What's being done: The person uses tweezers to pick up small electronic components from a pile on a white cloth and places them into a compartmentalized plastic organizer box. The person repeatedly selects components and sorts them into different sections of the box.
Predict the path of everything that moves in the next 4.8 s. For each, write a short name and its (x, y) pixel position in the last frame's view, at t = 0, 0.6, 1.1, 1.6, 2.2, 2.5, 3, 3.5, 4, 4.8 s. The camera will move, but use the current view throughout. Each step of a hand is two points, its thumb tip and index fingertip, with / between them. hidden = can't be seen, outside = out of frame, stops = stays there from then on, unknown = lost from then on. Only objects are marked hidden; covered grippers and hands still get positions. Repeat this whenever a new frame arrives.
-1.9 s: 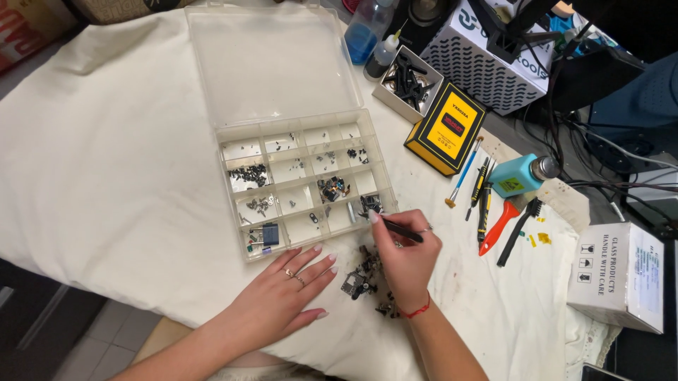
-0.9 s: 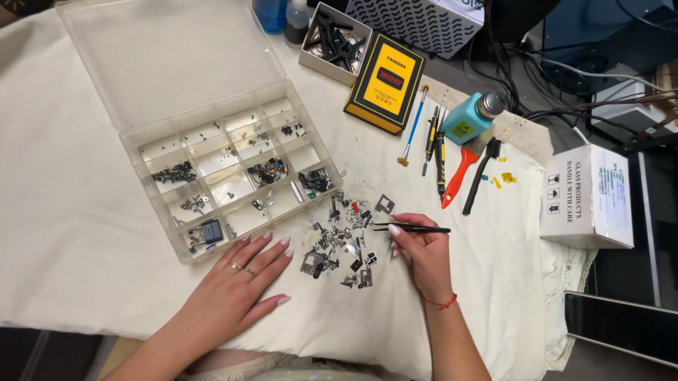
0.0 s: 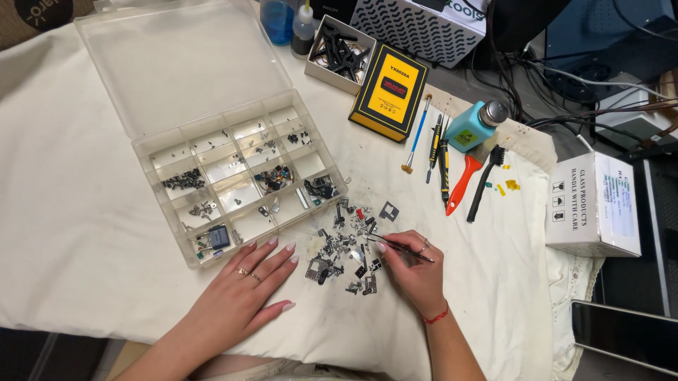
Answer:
black tweezers: (400, 247) (403, 246) (405, 246) (415, 242) (375, 195) (343, 178) (249, 174) (244, 169) (257, 164) (260, 165)
small metal bracket: hidden hidden (373, 230) (372, 230) (337, 207) (308, 194) (215, 203) (211, 195) (229, 190) (228, 191)
left hand: (292, 305)/(296, 261) (292, 305)/(296, 262) (292, 305)/(296, 261) (292, 307)/(294, 264) (285, 311)/(289, 268) stops
right hand: (381, 246)/(384, 240) (383, 243)/(385, 240) (386, 243)/(387, 241) (395, 239)/(397, 234) (357, 196)/(355, 196) (324, 180)/(325, 183) (224, 184)/(231, 185) (218, 179)/(224, 179) (240, 166)/(252, 170) (233, 172)/(243, 176)

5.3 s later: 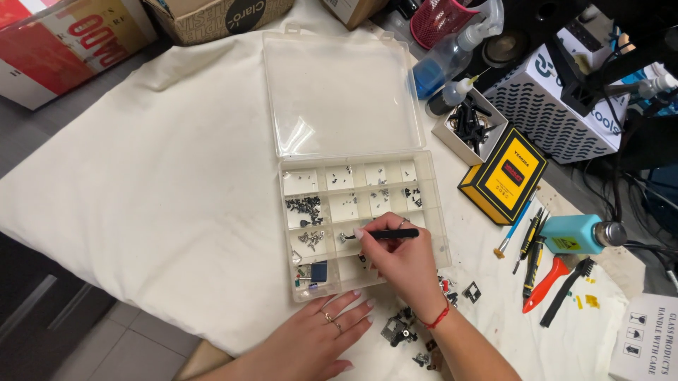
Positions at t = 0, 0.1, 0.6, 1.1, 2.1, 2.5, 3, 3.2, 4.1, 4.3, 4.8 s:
black tweezers: (383, 234) (383, 235) (416, 247) (501, 315) (497, 343) (490, 345) (468, 353) (461, 356) (461, 355) (462, 355) (470, 359)
left hand: (348, 365)/(367, 323) (347, 365)/(368, 323) (348, 365)/(367, 323) (355, 367)/(370, 322) (366, 362)/(379, 320) stops
right hand: (358, 233)/(362, 241) (358, 233)/(361, 241) (389, 240)/(393, 247) (479, 302)/(477, 306) (480, 331)/(474, 324) (467, 338)/(470, 331) (447, 344)/(453, 337) (440, 345)/(445, 338) (443, 345)/(449, 339) (444, 345)/(449, 341) (451, 347)/(457, 342)

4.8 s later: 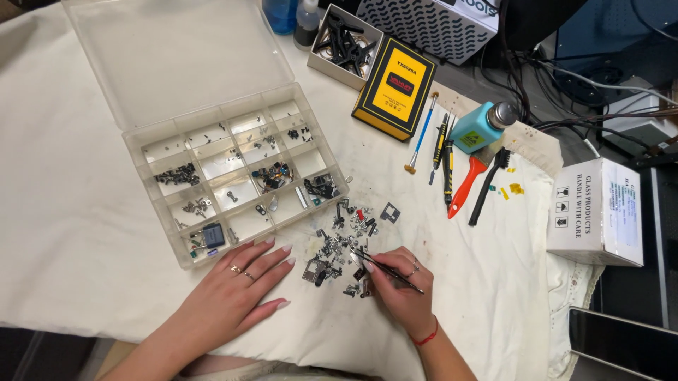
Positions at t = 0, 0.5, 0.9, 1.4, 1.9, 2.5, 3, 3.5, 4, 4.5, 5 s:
black tweezers: (389, 271) (369, 258) (289, 230) (253, 222) (253, 221) (253, 219) (257, 218) (364, 213) (407, 238) (407, 235) (390, 234)
thin silver metal strip: (355, 256) (328, 235) (251, 216) (230, 219) (231, 217) (230, 216) (231, 216) (232, 230) stops
right hand: (370, 266)/(373, 259) (341, 252)/(349, 245) (266, 230)/(267, 223) (236, 225)/(232, 222) (241, 224)/(233, 216) (239, 221)/(235, 215) (242, 220)/(236, 213) (340, 218)/(342, 206) (387, 240)/(390, 230) (388, 235)/(394, 227) (372, 233)/(376, 225)

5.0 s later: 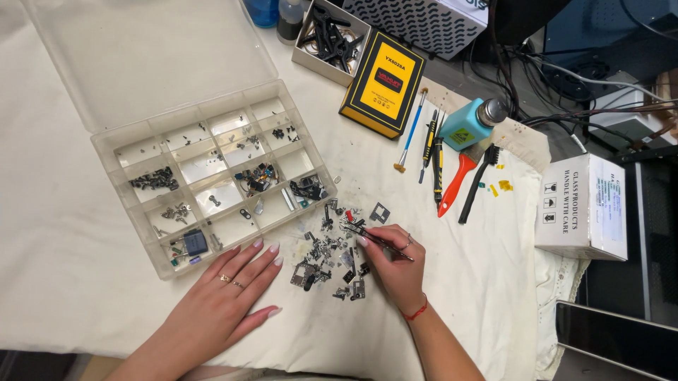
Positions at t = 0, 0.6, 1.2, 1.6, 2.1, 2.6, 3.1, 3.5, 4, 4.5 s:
black tweezers: (380, 241) (376, 244) (376, 243) (380, 243) (371, 239) (283, 159) (235, 134) (308, 154) (406, 223) (403, 232)
right hand: (362, 241)/(367, 233) (359, 244)/(364, 236) (360, 242)/(363, 235) (363, 242)/(364, 236) (349, 239)/(352, 232) (258, 164)/(262, 155) (216, 139)/(219, 131) (283, 155)/(288, 143) (387, 220)/(392, 213) (384, 234)/(389, 227)

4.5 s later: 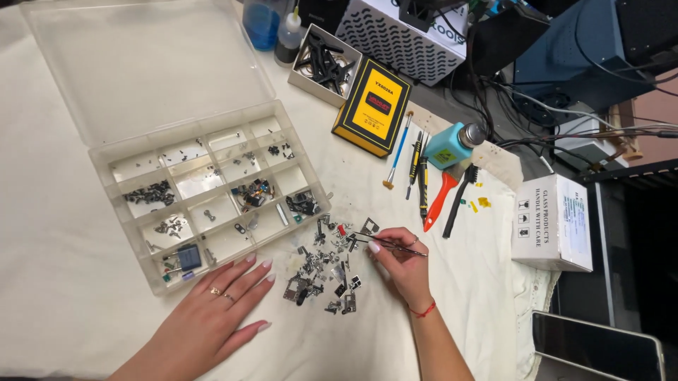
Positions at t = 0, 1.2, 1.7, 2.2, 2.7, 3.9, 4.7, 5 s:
black tweezers: (390, 243) (376, 251) (375, 256) (366, 263) (366, 269) (362, 256) (359, 257) (358, 260)
right hand: (372, 246)/(377, 239) (360, 252)/(361, 247) (359, 260)/(364, 248) (348, 265)/(349, 255) (346, 273)/(349, 266) (341, 259)/(343, 251) (339, 258)/(341, 253) (337, 262)/(339, 257)

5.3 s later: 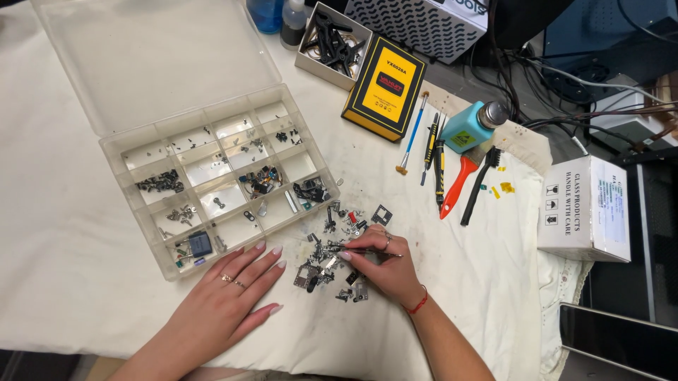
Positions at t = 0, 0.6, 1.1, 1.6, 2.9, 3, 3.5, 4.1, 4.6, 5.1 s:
black tweezers: (366, 251) (367, 248) (370, 245) (370, 249) (372, 248) (372, 248) (382, 244) (322, 174) (196, 136) (192, 138)
right hand: (343, 255)/(345, 249) (345, 250)/(348, 244) (350, 246)/(352, 241) (348, 248)/(350, 245) (351, 246)/(353, 245) (351, 246)/(353, 246) (359, 243)/(361, 243) (288, 172)/(296, 172) (165, 140)/(172, 141) (161, 143)/(167, 143)

